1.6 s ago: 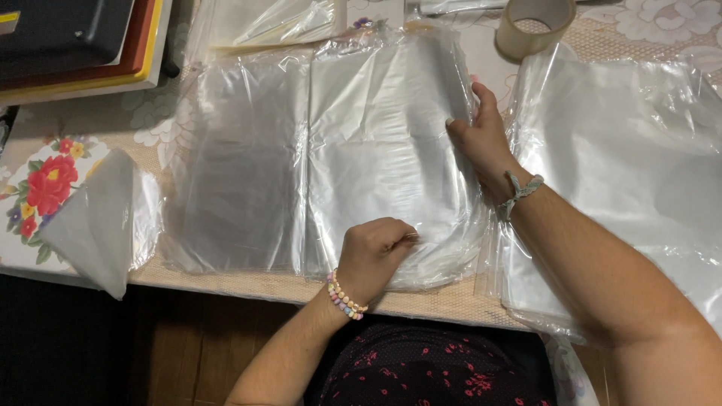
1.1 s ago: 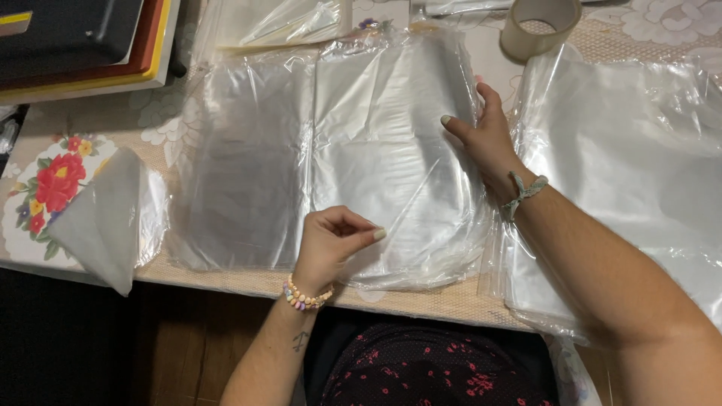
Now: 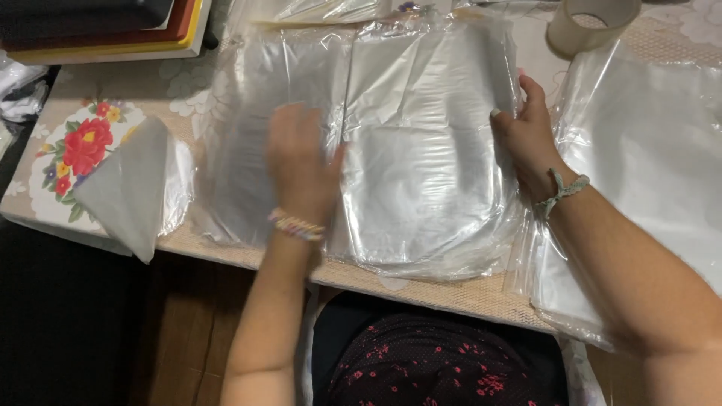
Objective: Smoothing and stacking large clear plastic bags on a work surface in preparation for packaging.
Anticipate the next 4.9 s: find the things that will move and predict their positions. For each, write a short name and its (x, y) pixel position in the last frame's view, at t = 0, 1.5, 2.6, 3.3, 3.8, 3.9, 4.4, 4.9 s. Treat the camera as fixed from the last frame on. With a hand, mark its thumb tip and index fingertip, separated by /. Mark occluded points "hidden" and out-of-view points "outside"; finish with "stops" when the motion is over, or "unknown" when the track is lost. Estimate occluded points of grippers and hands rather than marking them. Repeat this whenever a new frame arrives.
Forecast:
clear plastic bag: (429, 147) (429, 147) (285, 140) (277, 142) (283, 142) (285, 137) (290, 141) (289, 141)
left hand: (346, 144)/(325, 114) (419, 170)/(427, 132) (235, 186)/(230, 189) (203, 202)/(209, 207) (235, 191)/(229, 197) (237, 154)/(224, 165) (250, 91)/(255, 99) (238, 91)/(246, 98)
right hand: (497, 115)/(519, 76) (463, 130)/(520, 72) (474, 124)/(524, 70) (489, 119)/(531, 70) (486, 117)/(517, 82) (491, 116)/(510, 93) (496, 114)/(501, 107) (502, 115)/(506, 107)

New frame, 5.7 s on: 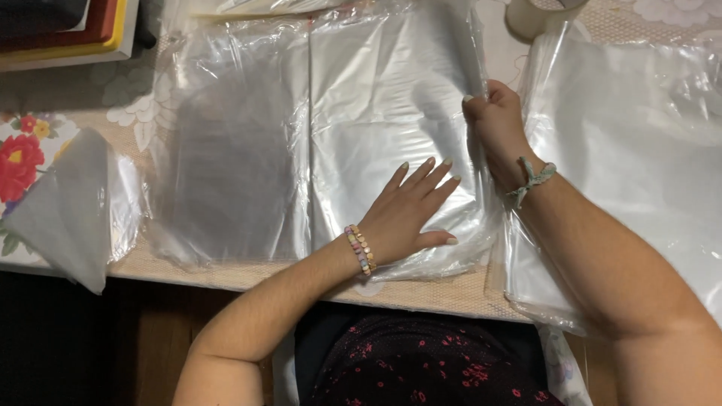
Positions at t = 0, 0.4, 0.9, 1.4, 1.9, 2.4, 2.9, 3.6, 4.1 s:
clear plastic bag: (397, 140) (397, 140) (398, 143) (372, 141) (233, 143) (242, 144) (230, 146) stops
left hand: (459, 239)/(457, 181) (414, 225)/(443, 189) (412, 224)/(424, 210) (326, 161)/(322, 148) (176, 211)/(162, 214) (197, 144)/(201, 154) (150, 136)/(150, 139) (453, 243)/(444, 186) (417, 187)/(425, 155)
right hand: (467, 108)/(465, 96) (464, 110)/(462, 97) (463, 107)/(461, 96) (449, 102)/(459, 92) (450, 108)/(459, 89) (450, 104)/(460, 93) (456, 103)/(463, 90) stops

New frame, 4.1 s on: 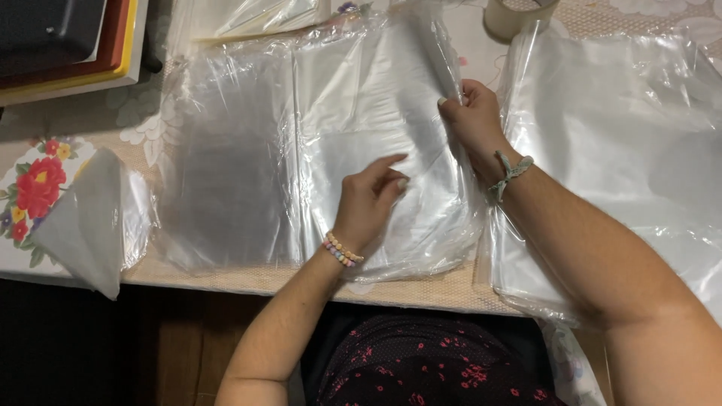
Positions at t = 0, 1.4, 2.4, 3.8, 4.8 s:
clear plastic bag: (381, 149) (237, 151) (219, 160) (219, 160) hidden
clear plastic bag: hidden hidden (374, 147) (363, 145) (220, 159)
left hand: (404, 186)/(410, 155) (202, 193)/(199, 184) (399, 225)/(383, 174) (330, 174)/(342, 148) (155, 237)/(112, 209)

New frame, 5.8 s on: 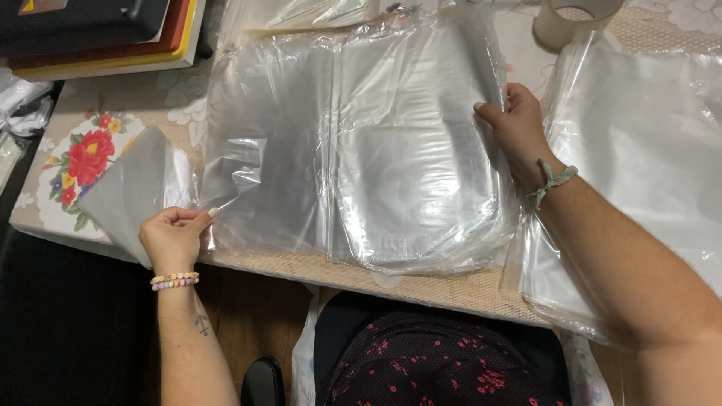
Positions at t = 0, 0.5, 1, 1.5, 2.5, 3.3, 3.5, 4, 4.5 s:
clear plastic bag: hidden hidden (421, 143) (421, 143) (421, 143) (393, 148) (276, 133) (259, 143) (269, 145)
left hand: (212, 214)/(201, 216) (214, 214)/(198, 205) (395, 208)/(386, 182) (458, 206)/(453, 182) (448, 255)/(451, 249) (352, 194)/(342, 185) (238, 206)/(212, 193) (186, 243)/(183, 236) (428, 247)/(420, 205)
right hand: (478, 107)/(490, 91) (479, 109)/(489, 93) (479, 109)/(489, 91) (478, 109)/(488, 92) (479, 108)/(488, 92) (494, 91)/(490, 96) (468, 110)/(487, 92) (474, 117)/(488, 95) (497, 115)/(490, 102)

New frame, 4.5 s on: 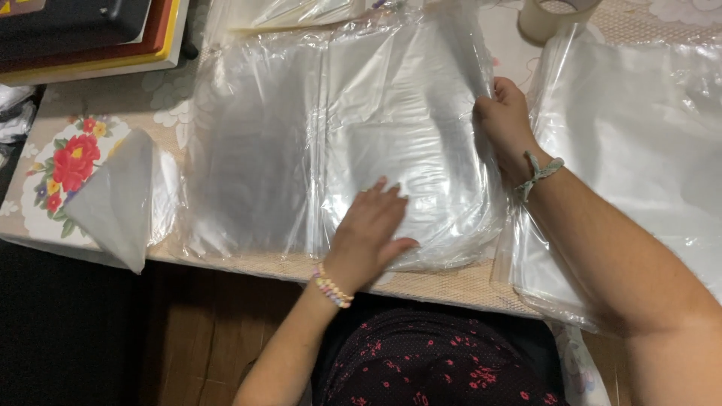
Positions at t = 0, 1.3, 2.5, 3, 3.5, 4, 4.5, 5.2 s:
clear plastic bag: (408, 140) (411, 141) (254, 145) stops
left hand: (418, 243)/(410, 201) (425, 226)/(440, 213) (192, 227)/(171, 217) (192, 235)/(164, 228) (404, 225)/(388, 186) (404, 212)/(425, 174) (379, 229)/(400, 187) (383, 193)/(385, 185)
right hand: (483, 110)/(476, 97) (479, 111)/(475, 90) (477, 114)/(475, 92) (463, 114)/(477, 90) stops

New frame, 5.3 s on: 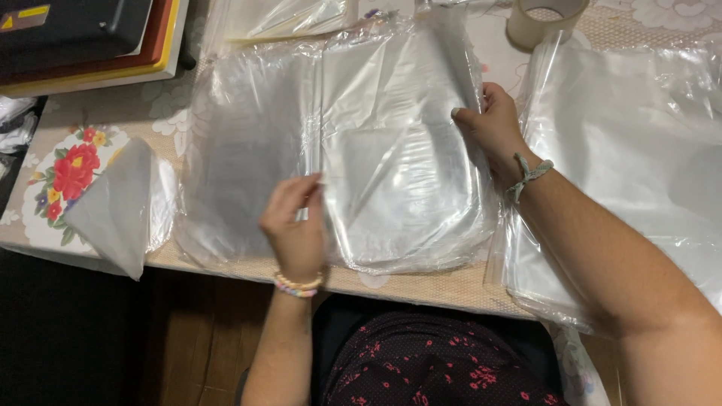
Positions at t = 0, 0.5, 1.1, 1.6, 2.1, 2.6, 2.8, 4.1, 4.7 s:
clear plastic bag: (381, 147) (253, 152) stops
clear plastic bag: hidden hidden (404, 144) (404, 144) (404, 144) (404, 144) (404, 144) (399, 151) (376, 143)
left hand: (319, 189)/(322, 176) (205, 241)/(200, 234) (199, 232)/(148, 242) (432, 196)/(425, 169) (433, 198)/(426, 168) (434, 201)/(441, 184) (456, 223)/(464, 203) (385, 199)/(372, 183) (327, 186)/(310, 168)
right hand: (454, 116)/(467, 94) (452, 118)/(466, 95) (455, 114)/(465, 97) (454, 115)/(467, 94) (457, 113)/(468, 92) (459, 107)/(467, 91) (466, 104)/(468, 92) (467, 97)/(468, 95) (465, 124)/(468, 95)

